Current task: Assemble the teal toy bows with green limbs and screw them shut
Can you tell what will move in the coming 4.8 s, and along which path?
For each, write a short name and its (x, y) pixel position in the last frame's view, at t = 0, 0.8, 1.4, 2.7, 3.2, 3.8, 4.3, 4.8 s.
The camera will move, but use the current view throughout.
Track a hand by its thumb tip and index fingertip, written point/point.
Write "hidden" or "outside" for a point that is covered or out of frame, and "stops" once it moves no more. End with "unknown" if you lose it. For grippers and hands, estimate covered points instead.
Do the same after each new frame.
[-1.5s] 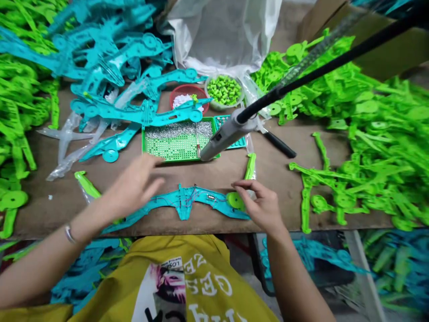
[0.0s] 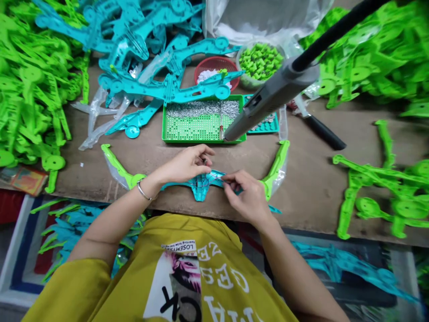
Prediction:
left hand: (209, 171)/(215, 158) (199, 171)/(200, 166) (213, 171)/(210, 161) (208, 178)/(212, 161) (204, 174)/(201, 147) (208, 176)/(210, 149) (207, 176)/(204, 157) (205, 174)/(203, 146)
right hand: (226, 182)/(221, 181) (247, 181)/(244, 178) (210, 175)/(207, 177) (211, 176)/(205, 180) (206, 171)/(210, 175) (218, 174)/(208, 174) (209, 175)/(212, 169) (216, 174)/(211, 178)

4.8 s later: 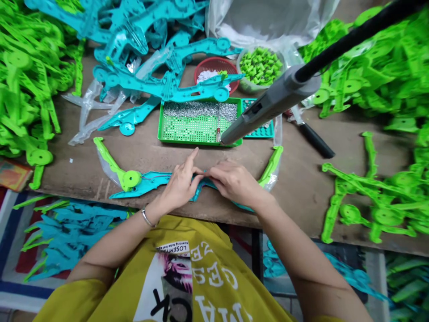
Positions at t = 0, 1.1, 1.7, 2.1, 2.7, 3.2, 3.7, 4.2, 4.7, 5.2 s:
left hand: (200, 176)/(199, 148) (200, 176)/(201, 161) (202, 177)/(206, 169) (199, 188)/(209, 179) (199, 182)/(197, 165) (200, 182)/(197, 164) (199, 181)/(197, 164) (199, 181)/(201, 165) (201, 181)/(204, 184) (193, 192)/(203, 181)
right hand: (211, 177)/(206, 180) (213, 178)/(202, 169) (218, 177)/(209, 177) (210, 172)/(206, 175) (207, 175)/(207, 177) (208, 173)/(208, 175) (207, 174)/(206, 173) (232, 169)/(229, 169) (209, 182)/(204, 183) (213, 182)/(205, 182)

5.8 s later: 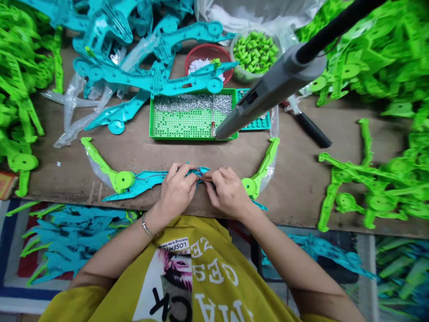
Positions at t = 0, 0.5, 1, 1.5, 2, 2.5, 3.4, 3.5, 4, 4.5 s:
left hand: (195, 180)/(199, 179) (191, 192)/(201, 183) (195, 195)/(202, 183) (196, 194)/(203, 184) (195, 191)/(204, 180) (194, 189)/(203, 180) (191, 194)/(203, 182) stops
right hand: (208, 181)/(204, 181) (208, 182)/(203, 183) (207, 182)/(200, 179) (204, 172)/(202, 169) (230, 161)/(226, 155) (244, 181)/(233, 179) (237, 188)/(230, 188) (235, 188)/(229, 187) (232, 186)/(229, 186) (222, 183)/(222, 185)

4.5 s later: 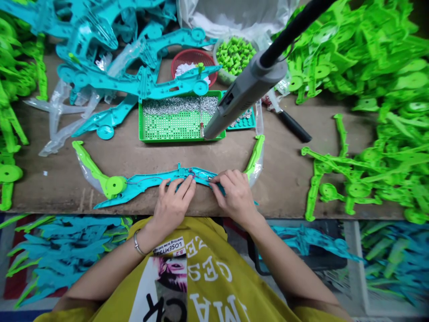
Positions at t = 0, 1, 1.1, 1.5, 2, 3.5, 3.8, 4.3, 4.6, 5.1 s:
teal bow half with green limbs: (180, 176) (180, 176) (180, 176) (179, 178) (175, 180) (178, 167) (177, 177) (180, 169) (179, 167) (178, 172)
teal bow cover half: (143, 85) (143, 85) (143, 85) (143, 85) (143, 85) (175, 196) (260, 189) (247, 169) (219, 168) (197, 167)
left hand: (186, 194)/(195, 182) (188, 195)/(201, 180) (188, 195)/(201, 180) (203, 205)/(196, 184) (196, 205)/(200, 193) (186, 188)/(191, 182) (183, 186)/(190, 177) (183, 187)/(193, 172) (184, 189)/(193, 172) (183, 193)/(192, 179)
right hand: (213, 182)/(214, 184) (224, 190)/(216, 187) (223, 190)/(216, 188) (212, 188)/(204, 185) (179, 185)/(168, 185) (209, 199)/(200, 200) (279, 199)/(277, 194) (263, 182)/(258, 174) (238, 178)/(231, 159) (203, 177)/(199, 166)

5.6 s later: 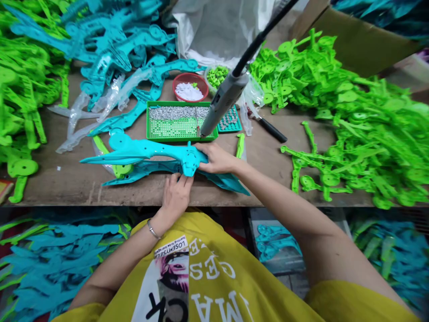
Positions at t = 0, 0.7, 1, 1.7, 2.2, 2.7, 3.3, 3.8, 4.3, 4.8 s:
teal bow half with green limbs: (176, 168) (179, 171) (173, 175) (175, 177) (175, 178) (173, 176) (182, 173) (183, 169) (185, 167) (183, 165)
teal bow cover half: (189, 159) (179, 169) (172, 171) (173, 174) (172, 175) (171, 173) (183, 168) (186, 165) (189, 162) (189, 160)
left hand: (185, 185)/(193, 174) (186, 191)/(192, 179) (98, 187)/(96, 182) (103, 176)/(104, 164) (111, 189)/(110, 171) (111, 176)/(101, 160) (186, 170)/(185, 156) (199, 164)/(197, 153) (248, 163)/(220, 169) (253, 162)/(226, 167)
right hand: (196, 164)/(190, 154) (188, 169)/(179, 157) (189, 170)/(180, 157) (187, 172)/(177, 157) (188, 174)/(176, 158) (189, 176)/(178, 155) (186, 182)/(184, 179) (183, 173)/(182, 174) (202, 176)/(201, 173) (245, 173)/(237, 177)

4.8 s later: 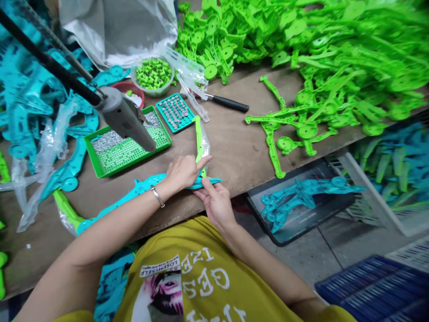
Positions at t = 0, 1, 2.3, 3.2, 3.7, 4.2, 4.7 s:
teal bow half with green limbs: (141, 196) (140, 196) (148, 194) (138, 196) (135, 202) (134, 202) (142, 190)
teal bow cover half: (140, 191) (139, 191) (147, 191) (137, 192) (134, 198) (133, 198) (142, 187)
thin metal pick with copper end: (150, 141) (150, 141) (150, 141) hidden hidden hidden (215, 184)
left hand: (212, 158)/(194, 169) (212, 158)/(193, 163) (205, 176)/(185, 152) (194, 164)/(185, 148) stops
right hand: (204, 178)/(203, 180) (206, 173)/(205, 176) (205, 174)/(202, 160) (204, 100)/(196, 99) (141, 134)/(140, 134) (142, 127)/(143, 125) (232, 178)/(229, 180)

